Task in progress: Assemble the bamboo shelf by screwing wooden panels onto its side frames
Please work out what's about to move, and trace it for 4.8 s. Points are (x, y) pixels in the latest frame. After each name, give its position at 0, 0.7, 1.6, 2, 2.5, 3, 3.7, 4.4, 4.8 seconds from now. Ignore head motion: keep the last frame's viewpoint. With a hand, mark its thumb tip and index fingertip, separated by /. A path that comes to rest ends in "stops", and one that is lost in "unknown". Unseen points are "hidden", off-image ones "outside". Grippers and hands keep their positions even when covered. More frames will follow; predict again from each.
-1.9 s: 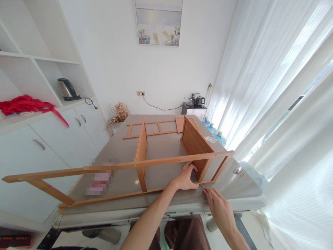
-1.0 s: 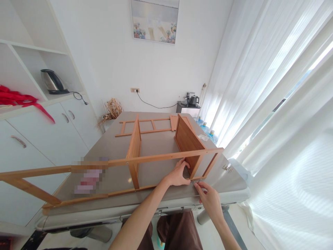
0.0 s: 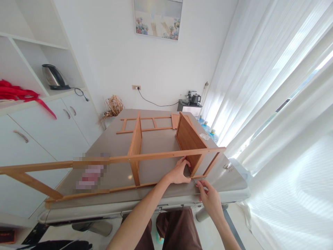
small metal hex key: (198, 187) (197, 183) (196, 181) (197, 184) (198, 186) (198, 184) (199, 188) (197, 183) (195, 181)

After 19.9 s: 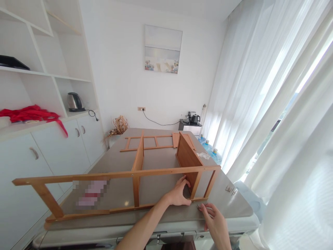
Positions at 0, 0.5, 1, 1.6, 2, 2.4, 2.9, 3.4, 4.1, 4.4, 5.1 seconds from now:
right hand: (202, 205)/(202, 211) (201, 209)/(200, 211) (202, 207)/(202, 210) (200, 206)/(200, 208) (200, 205)/(200, 207) (199, 205)/(199, 207) (198, 205)/(198, 206) (201, 204)/(201, 208) stops

